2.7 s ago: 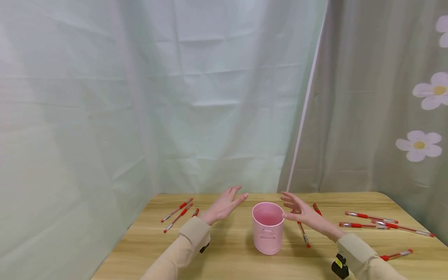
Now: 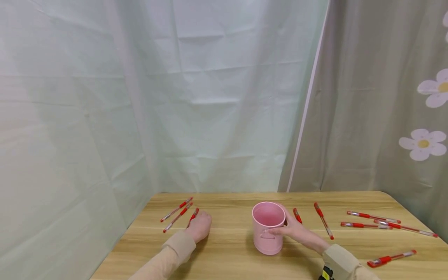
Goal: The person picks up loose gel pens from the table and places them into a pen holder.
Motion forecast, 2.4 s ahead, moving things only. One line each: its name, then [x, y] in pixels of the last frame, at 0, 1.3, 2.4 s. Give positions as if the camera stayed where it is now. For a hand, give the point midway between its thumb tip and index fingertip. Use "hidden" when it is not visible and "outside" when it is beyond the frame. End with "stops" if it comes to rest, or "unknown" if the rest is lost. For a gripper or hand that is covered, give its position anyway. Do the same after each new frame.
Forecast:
red gel pen: hidden [211, 211] [219, 183]
left hand: [200, 224] [200, 215] [215, 186]

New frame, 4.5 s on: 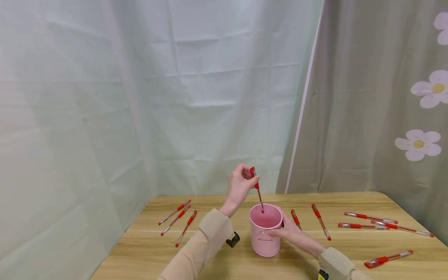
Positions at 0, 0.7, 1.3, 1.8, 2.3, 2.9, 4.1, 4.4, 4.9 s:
red gel pen: [258, 190] [260, 200] [260, 206] [259, 211] [260, 213] stops
left hand: [249, 176] [251, 187] [254, 190] [254, 197] [253, 201] [253, 205] [250, 199] [242, 194] [231, 195]

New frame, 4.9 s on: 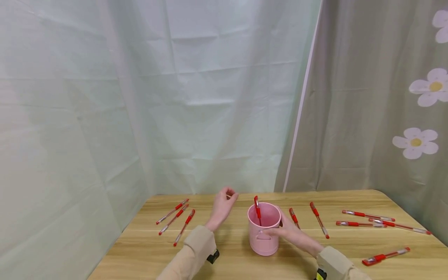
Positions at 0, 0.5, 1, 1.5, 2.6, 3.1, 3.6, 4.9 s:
red gel pen: [185, 227] [185, 227] hidden hidden hidden hidden hidden [196, 206]
left hand: [229, 194] [212, 199] [201, 202] [191, 211] [184, 217] [184, 215] [185, 215] [189, 207]

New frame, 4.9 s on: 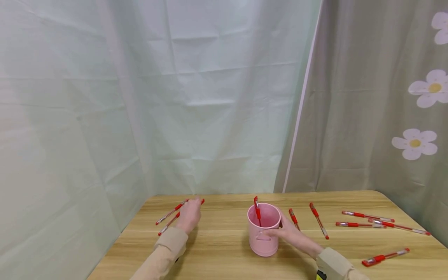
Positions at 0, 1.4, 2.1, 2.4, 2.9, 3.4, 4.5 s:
red gel pen: [195, 206] [210, 200] [224, 193] [228, 194] [236, 195] [242, 192] [251, 191]
left hand: [189, 207] [212, 193] [226, 188] [231, 188] [238, 189] [243, 185] [247, 177]

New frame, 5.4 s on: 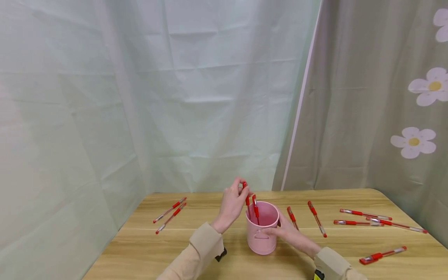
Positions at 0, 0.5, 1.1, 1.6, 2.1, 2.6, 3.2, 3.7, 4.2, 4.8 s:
red gel pen: [248, 203] [249, 208] [252, 211] [254, 215] stops
left hand: [241, 187] [242, 192] [244, 197] [245, 201] [243, 201] [229, 199] [209, 205] [191, 208] [180, 208] [175, 213]

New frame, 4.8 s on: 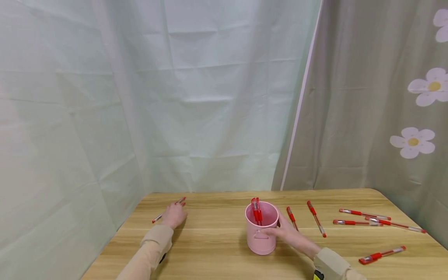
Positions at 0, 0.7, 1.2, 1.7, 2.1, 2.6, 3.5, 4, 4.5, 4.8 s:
red gel pen: [183, 205] [183, 208] [185, 213] [184, 217] [184, 216] [190, 216] [208, 203] [216, 199] [222, 199] [228, 196]
left hand: [174, 212] [171, 213] [171, 215] [168, 216] [169, 216] [176, 215] [193, 202] [205, 197] [212, 195] [218, 192]

